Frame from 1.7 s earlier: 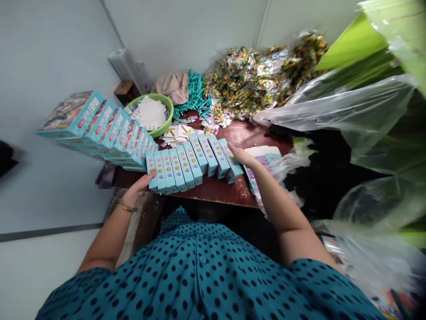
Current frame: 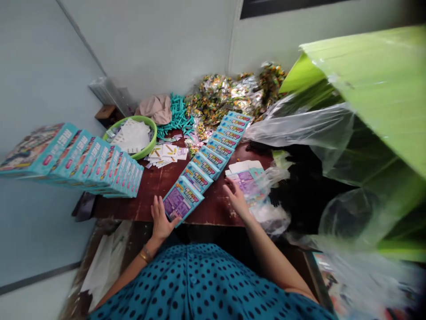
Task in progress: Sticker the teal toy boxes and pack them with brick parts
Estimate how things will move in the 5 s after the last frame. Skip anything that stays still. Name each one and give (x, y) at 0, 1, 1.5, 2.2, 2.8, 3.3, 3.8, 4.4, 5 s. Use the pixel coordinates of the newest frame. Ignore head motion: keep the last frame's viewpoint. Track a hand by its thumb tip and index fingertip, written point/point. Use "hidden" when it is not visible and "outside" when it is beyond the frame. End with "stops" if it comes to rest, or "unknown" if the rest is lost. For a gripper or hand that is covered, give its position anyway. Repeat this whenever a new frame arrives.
stack of teal toy boxes: (210, 162) (215, 157) (217, 155) (218, 151) stops
nearly empty white sticker sheet: (133, 136) (133, 136) (133, 136) (133, 136) (134, 136) (158, 153) (135, 198) (162, 214) (169, 223)
left hand: (182, 215)/(163, 196) (167, 173)/(177, 169) unknown
right hand: (223, 186)/(224, 178) (191, 200)/(206, 185) (200, 197)/(216, 183) (221, 169)/(226, 157) (225, 174)/(226, 166) (193, 177)/(194, 160) (136, 211)/(137, 196) (160, 203)/(158, 203) (156, 211)/(153, 201)

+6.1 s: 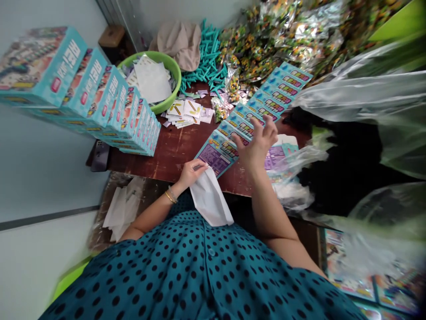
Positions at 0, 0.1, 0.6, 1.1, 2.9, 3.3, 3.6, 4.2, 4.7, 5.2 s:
nearly empty white sticker sheet: (210, 196) (212, 194) (208, 171) (215, 184) hidden hidden hidden hidden hidden hidden
white sheet with rows of stickers: (152, 80) (152, 80) (152, 80) (152, 80) (152, 80) (152, 79) (151, 80) (168, 168) (180, 176) (191, 171)
left hand: (209, 166)/(207, 168) (207, 165)/(205, 166) (201, 163)/(202, 165) (203, 164)/(204, 165) (164, 138)/(168, 133) (178, 92)/(175, 97) (174, 96)/(173, 97) (137, 140)/(134, 149) (141, 161)/(141, 163) (162, 164)/(153, 145)
right hand: (236, 134)/(244, 123) (240, 130)/(243, 128) (203, 163)/(201, 160) (208, 162)/(209, 163) (256, 134)/(263, 119) (254, 161)/(254, 151) (248, 158)/(247, 150) (223, 149)/(230, 111) (205, 162)/(207, 142) (223, 166)/(219, 162)

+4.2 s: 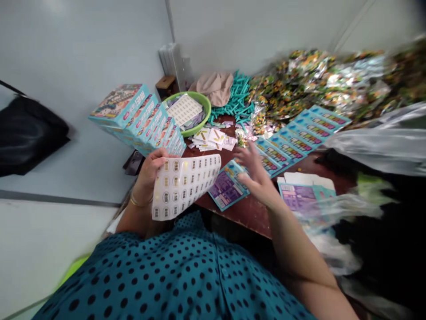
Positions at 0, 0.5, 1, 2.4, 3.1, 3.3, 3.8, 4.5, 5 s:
white sheet with rows of stickers: (184, 184) (193, 193) (203, 191) (211, 221) (210, 218) (212, 221) (211, 222) (209, 217) (209, 216)
left hand: (167, 158)/(162, 164) (165, 173)/(164, 174) (180, 179)/(176, 162) (216, 200)/(217, 199) (219, 202)/(218, 203) (221, 205)/(224, 206) (221, 204)/(221, 206) (221, 199)/(222, 200) (223, 201)/(225, 201)
right hand: (234, 177)/(245, 146) (217, 186)/(223, 168) (235, 193)/(231, 189) (230, 200)/(230, 201) (232, 203)/(230, 203) (234, 205)/(231, 211) (233, 208)/(230, 203) (232, 208)/(233, 191) (229, 202)/(233, 184)

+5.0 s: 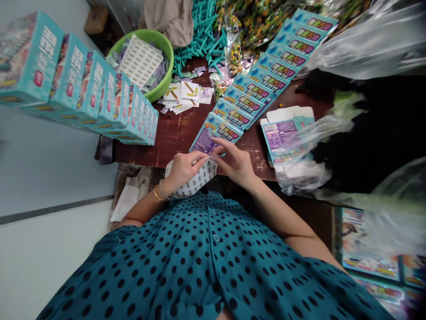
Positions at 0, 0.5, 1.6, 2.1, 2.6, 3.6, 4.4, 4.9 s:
white sheet with rows of stickers: (195, 178) (201, 177) (197, 183) (197, 180) (195, 172) (208, 165) (212, 179) (213, 174)
left hand: (207, 159)/(210, 158) (207, 160)/(209, 162) (209, 154)/(210, 156) (207, 158)/(207, 162) (204, 153)/(204, 158) (207, 153)/(206, 155) (215, 160)/(218, 161) (216, 158)/(220, 158)
right hand: (213, 158)/(213, 137) (216, 156)/(214, 141) (213, 159)/(203, 151) (260, 73)/(284, 37) (284, 55)/(286, 53) (228, 153)/(227, 155) (230, 153)/(226, 155) (231, 151)/(228, 151)

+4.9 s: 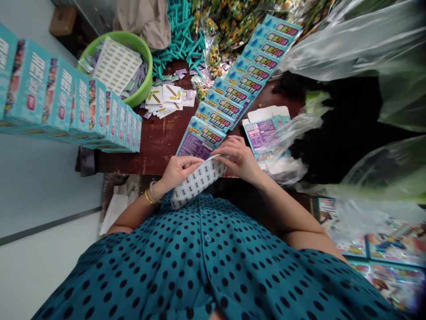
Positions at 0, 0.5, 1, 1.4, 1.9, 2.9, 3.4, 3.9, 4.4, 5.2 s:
white sheet with rows of stickers: (198, 180) (202, 180) (198, 180) (201, 179) (201, 181) (201, 185) (187, 184) (185, 176) (186, 174) (200, 165)
left hand: (200, 164)/(205, 164) (202, 161)/(204, 162) (204, 161)/(206, 161) (204, 160)/(205, 161) (202, 158)/(202, 160) (205, 156)/(204, 159) (190, 164)/(191, 168) (187, 159)/(190, 162) (187, 157)/(190, 160) (190, 159)/(191, 160)
right hand: (213, 157)/(210, 156) (217, 154)/(213, 156) (216, 157)/(213, 160) (220, 152)/(214, 150) (221, 161)/(217, 161) (211, 162)/(202, 155) (259, 58)/(267, 26) (269, 45)/(284, 13) (263, 48)/(275, 28) (209, 157)/(211, 160)

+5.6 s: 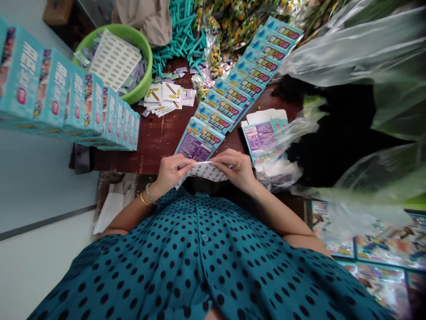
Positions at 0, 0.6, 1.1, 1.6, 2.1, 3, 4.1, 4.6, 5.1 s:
white sheet with rows of stickers: (202, 172) (206, 174) (200, 171) (208, 175) (205, 173) (201, 175) (168, 163) (158, 148) (180, 137)
left hand: (196, 165)/(197, 164) (198, 162)/(200, 163) (194, 157)/(195, 159) (198, 162)/(202, 161) (201, 160)/(202, 162) (195, 153)/(194, 156) (145, 151)/(145, 153) (135, 137)/(135, 142) (160, 131)/(164, 136)
right hand: (211, 163)/(209, 163) (215, 160)/(211, 159) (215, 167)/(205, 167) (213, 158)/(211, 161) (217, 155)/(211, 153) (211, 167)/(206, 163) (277, 30)/outside (291, 15)/(292, 16) (257, 19)/outside

